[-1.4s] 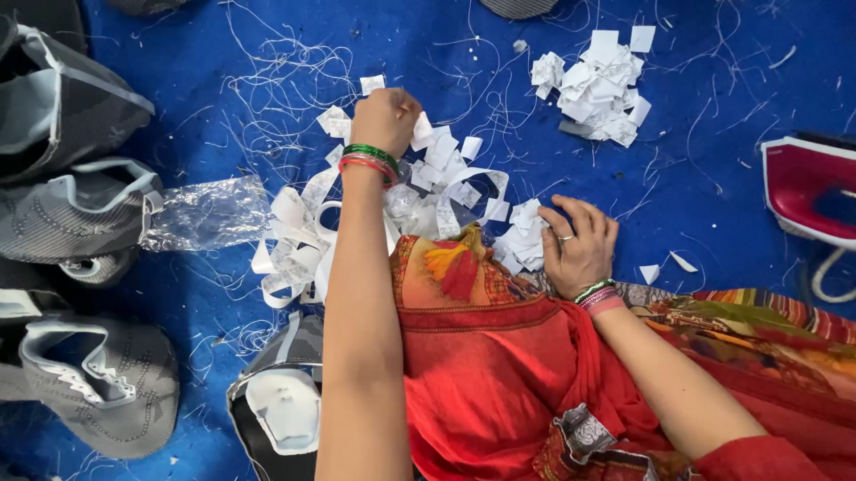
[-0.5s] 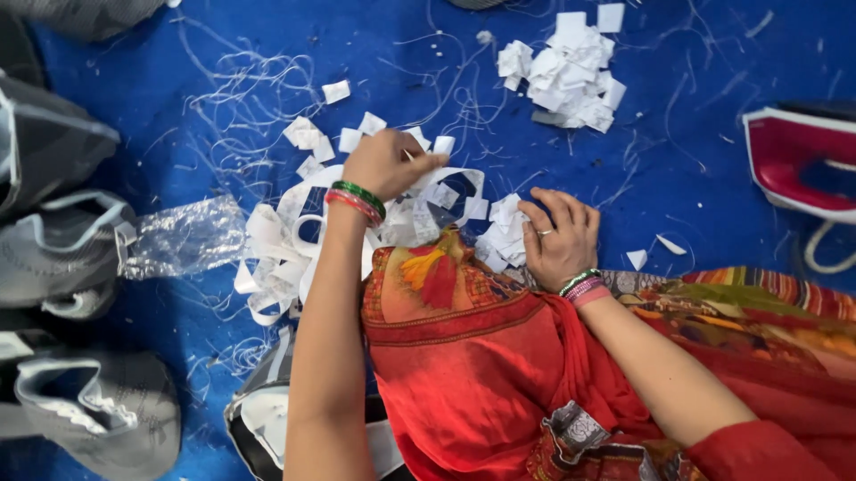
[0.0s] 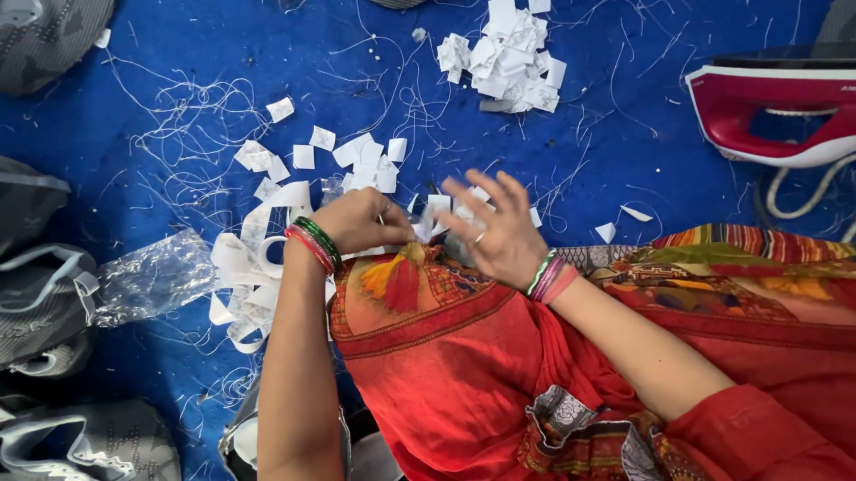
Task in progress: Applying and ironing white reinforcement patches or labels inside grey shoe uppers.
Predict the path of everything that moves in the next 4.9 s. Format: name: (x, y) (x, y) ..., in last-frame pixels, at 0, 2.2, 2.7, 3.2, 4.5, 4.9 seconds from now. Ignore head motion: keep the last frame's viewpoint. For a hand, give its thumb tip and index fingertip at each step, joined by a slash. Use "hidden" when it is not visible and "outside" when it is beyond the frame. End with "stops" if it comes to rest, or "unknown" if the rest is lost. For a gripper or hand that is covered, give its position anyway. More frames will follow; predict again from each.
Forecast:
grey shoe upper: (247, 438) outside (485, 219) (496, 193) (579, 125) (585, 183)
grey shoe upper: hidden outside (356, 463) (279, 309) stops
left hand: (409, 234)/(406, 231) outside (336, 458)/(264, 426) (376, 345)/(355, 330) (605, 79)/(582, 60) (621, 105)/(617, 117)

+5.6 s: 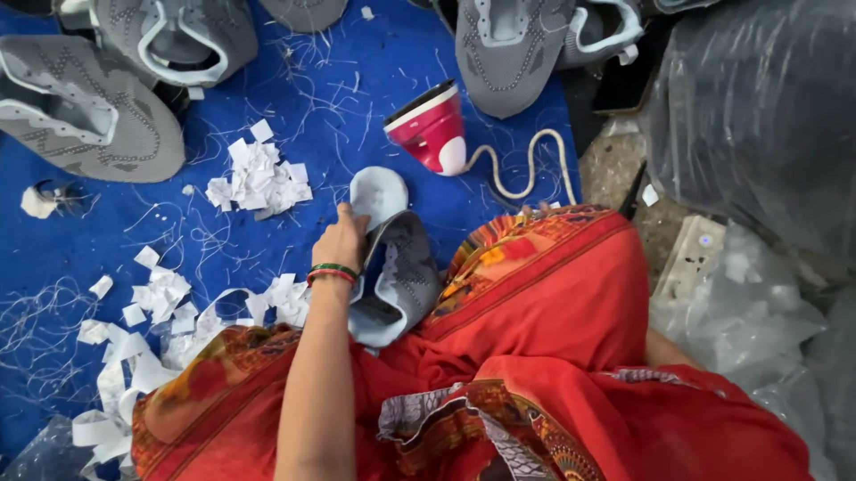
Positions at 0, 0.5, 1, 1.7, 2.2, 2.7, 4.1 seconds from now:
grey shoe upper: (389, 265) (379, 267) (382, 277) (389, 272) (388, 280) (366, 300) (373, 306)
bunch of white labels: hidden (511, 192) (490, 223) stops
small white label: hidden hidden hidden hidden hidden (432, 236) (351, 233)
left hand: (364, 221)/(348, 214) (355, 218)/(334, 214) (356, 226)/(332, 223) (349, 231)/(347, 213) (371, 226)/(381, 217) (428, 303)/(393, 252) (373, 268)/(348, 240)
right hand: (540, 201)/(544, 168) (509, 200)/(504, 166) (581, 195)/(570, 190) (497, 189)/(497, 185) (491, 195)/(494, 184) (436, 238)/(434, 233) (352, 220)/(349, 217)

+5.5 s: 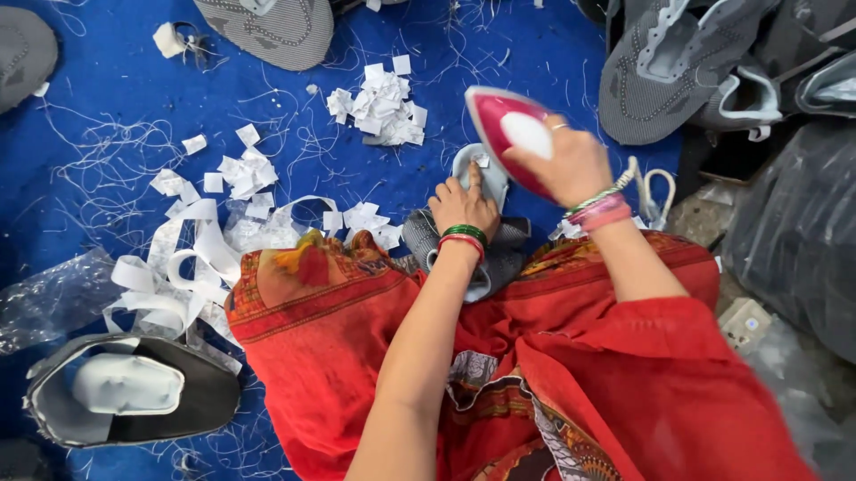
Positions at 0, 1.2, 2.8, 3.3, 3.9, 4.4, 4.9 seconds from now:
pink and white iron: (519, 139) (545, 165) (589, 172) (565, 140) (589, 137) stops
grey shoe upper: (131, 390) (131, 390) (131, 390) (131, 390) (108, 378) (373, 214) (510, 227)
left hand: (488, 201)/(472, 161) (521, 246)/(511, 204) unknown
right hand: (514, 142)/(545, 123) (511, 180)/(537, 153) (578, 192)/(589, 180) (567, 159)/(571, 143) (544, 232)/(539, 220) (449, 260)/(461, 190) (552, 215)/(509, 201)

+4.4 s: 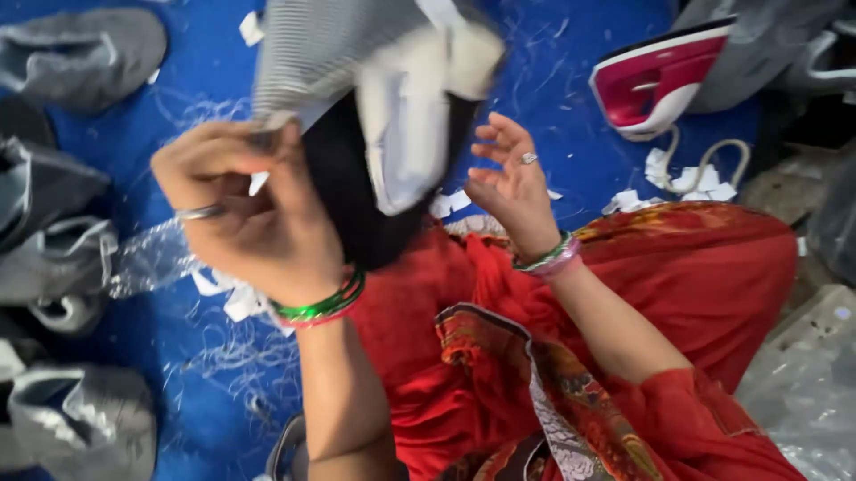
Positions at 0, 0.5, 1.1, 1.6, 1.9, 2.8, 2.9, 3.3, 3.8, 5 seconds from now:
pink and white iron: (653, 80) (653, 80) (653, 80) (653, 80) (653, 80) (653, 80) (653, 80) (653, 80) (604, 107) (589, 125)
grey shoe upper: (381, 120) (494, 143) (516, 188) (505, 189) (510, 191) (511, 200) (511, 200) (515, 200) stops
left hand: (294, 122)/(258, 148) (518, 167)/(486, 144) (540, 149)/(521, 139) (538, 176)/(543, 158) (542, 183)/(546, 160) (540, 170)/(540, 137) (545, 160)/(541, 125) (551, 153)/(546, 118) (550, 161)/(550, 121) (561, 215)/(547, 176)
right hand: (464, 185)/(483, 123) (574, 145)/(531, 134) (509, 240)/(526, 190) (597, 183)/(590, 176) (665, 160)/(665, 144) (551, 121)/(552, 116) (550, 119)/(552, 115) (588, 147)/(605, 148) (578, 111)/(615, 93) (561, 122)/(599, 101)

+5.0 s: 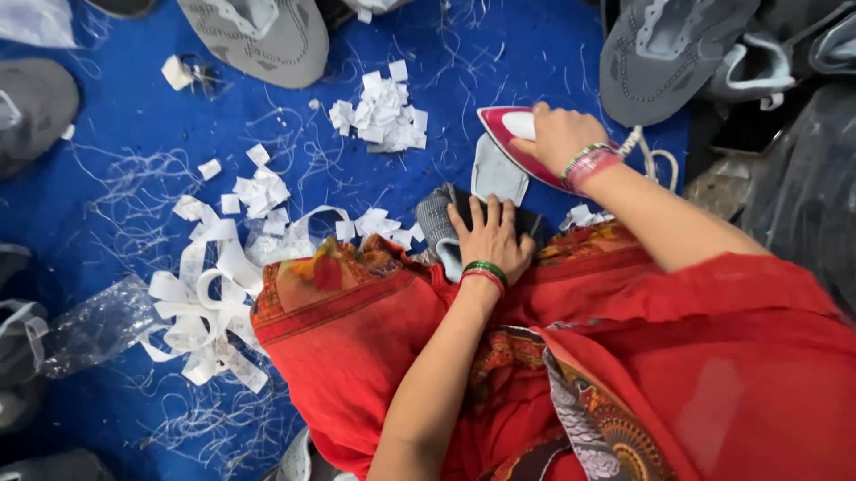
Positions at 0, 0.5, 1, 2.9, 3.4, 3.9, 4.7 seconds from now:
pink and white iron: (535, 144) (522, 136) (520, 114) hidden hidden hidden (632, 98)
grey shoe upper: hidden hidden hidden outside outside outside (548, 195)
left hand: (525, 239)/(504, 201) (539, 251)/(504, 199) (534, 246)/(502, 198) outside outside outside (513, 209)/(494, 200)
right hand: (509, 146)/(542, 121) (493, 130)/(527, 107) (495, 113)/(529, 89) unknown

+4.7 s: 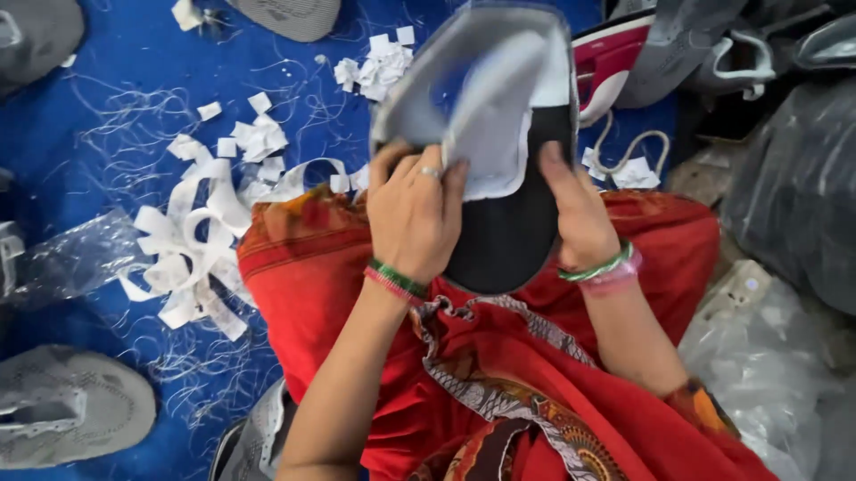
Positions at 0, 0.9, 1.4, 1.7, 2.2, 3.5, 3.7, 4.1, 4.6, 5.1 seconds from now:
pink and white iron: (610, 64) (610, 64) (610, 64) (610, 64) (610, 64) (610, 64) (591, 90) (542, 116) (523, 100) (531, 133)
grey shoe upper: (488, 144) (469, 202) (471, 208) (477, 203) (483, 203) (490, 207) (488, 215) (491, 215) (483, 201) (487, 209)
small white label: hidden (256, 129) (251, 131) (250, 131) (334, 69) (485, 130) (487, 137) (487, 135) hidden hidden
left hand: (463, 163)/(447, 155) (249, 122)/(220, 126) (246, 126)/(226, 130) (255, 130)/(234, 124) (321, 67)/(326, 59) (467, 165)/(475, 137) (469, 170)/(478, 141) (471, 170)/(480, 143) (530, 201)/(492, 158) (541, 213)/(501, 160)
right hand: (555, 160)/(538, 141) (475, 229)/(447, 198) (473, 229)/(447, 199) (474, 229)/(450, 200) (484, 209)/(472, 196) (544, 153)/(568, 150) (565, 126)/(589, 115) (494, 139)/(524, 120) (493, 112)/(531, 89) (504, 138)/(534, 112)

